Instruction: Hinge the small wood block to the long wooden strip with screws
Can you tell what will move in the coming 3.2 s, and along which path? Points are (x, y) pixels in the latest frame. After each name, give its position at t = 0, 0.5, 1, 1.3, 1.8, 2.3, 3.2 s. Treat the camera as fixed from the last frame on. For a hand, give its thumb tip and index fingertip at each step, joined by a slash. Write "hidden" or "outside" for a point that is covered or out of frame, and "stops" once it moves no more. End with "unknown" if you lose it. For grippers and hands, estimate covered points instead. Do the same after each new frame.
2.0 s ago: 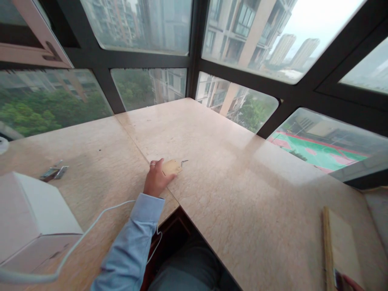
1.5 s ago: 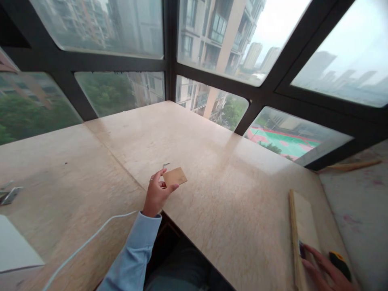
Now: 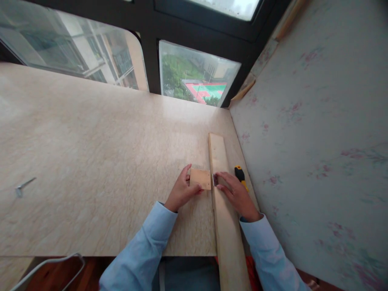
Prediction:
left hand: (203, 186)/(191, 165) (205, 185)/(200, 170) (203, 182)/(205, 173) (205, 180)/(204, 173) (210, 180)/(206, 173) stops

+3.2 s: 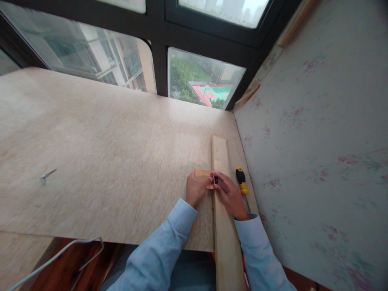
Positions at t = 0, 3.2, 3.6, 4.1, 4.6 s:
silver screw: (50, 173) (213, 169) (220, 172) (214, 173) (213, 175)
right hand: (215, 185)/(213, 174) (213, 167)/(214, 164) (221, 172)/(220, 169) (217, 173)/(217, 170) (217, 174)/(213, 174)

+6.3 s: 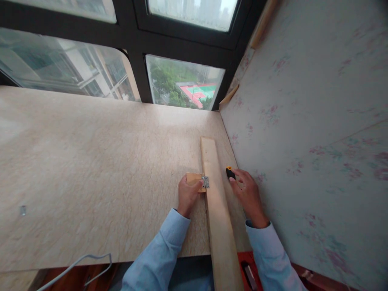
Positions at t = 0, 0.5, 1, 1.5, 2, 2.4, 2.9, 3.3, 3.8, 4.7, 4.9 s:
yellow and black screwdriver: (232, 175) (236, 182) (242, 171) (234, 165) (232, 160) (233, 159) (237, 164) (237, 166) (217, 169) (219, 173) (220, 172)
right hand: (232, 178)/(230, 170) (235, 176)/(236, 170) (238, 173)/(248, 159) (232, 167)/(238, 155) (231, 165)/(236, 156) (233, 162)/(240, 156) (236, 166)/(245, 159) (237, 166)/(244, 160) (215, 169)/(225, 157) (214, 170)/(231, 152) (213, 169)/(231, 150)

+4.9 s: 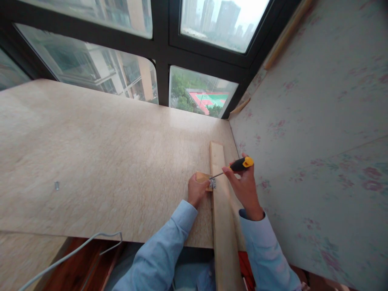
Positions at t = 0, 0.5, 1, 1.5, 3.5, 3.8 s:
yellow and black screwdriver: (234, 167) (233, 167) (233, 170) (232, 168) (237, 175) (243, 178)
right hand: (224, 169)/(240, 154) (222, 170)/(240, 152) (221, 171)/(242, 154) (218, 168)/(244, 154) (227, 168)/(240, 173) (234, 169)/(245, 170)

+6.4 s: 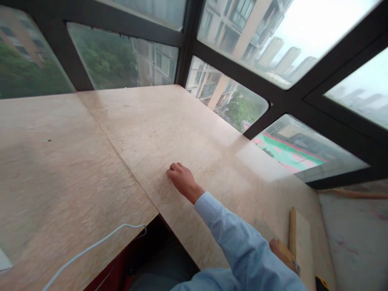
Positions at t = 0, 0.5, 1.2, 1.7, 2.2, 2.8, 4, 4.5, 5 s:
yellow and black screwdriver: (322, 285) (322, 285) (322, 285) (322, 285) (322, 285) (322, 285) outside outside outside
silver screw: hidden (192, 202) outside (331, 287) (316, 279) (303, 271) (299, 274) stops
right hand: (171, 175)/(170, 177) (195, 201)/(193, 201) outside (329, 290)/(320, 279) (316, 281)/(304, 266) (306, 276)/(295, 265) outside outside outside

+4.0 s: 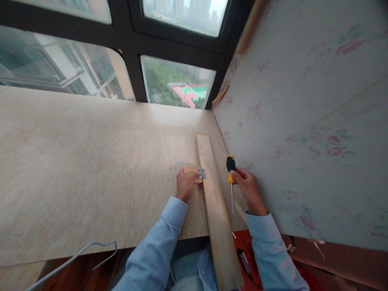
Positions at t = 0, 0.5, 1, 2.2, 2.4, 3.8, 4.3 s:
yellow and black screwdriver: (232, 176) (238, 163) (226, 160) (226, 165) (226, 164) (222, 166) (221, 170)
right hand: (231, 171)/(228, 170) (237, 167)/(239, 158) (225, 163)/(225, 156) (215, 166)/(226, 156) (218, 171)/(228, 153) (220, 170)/(227, 155) (221, 175)/(231, 153)

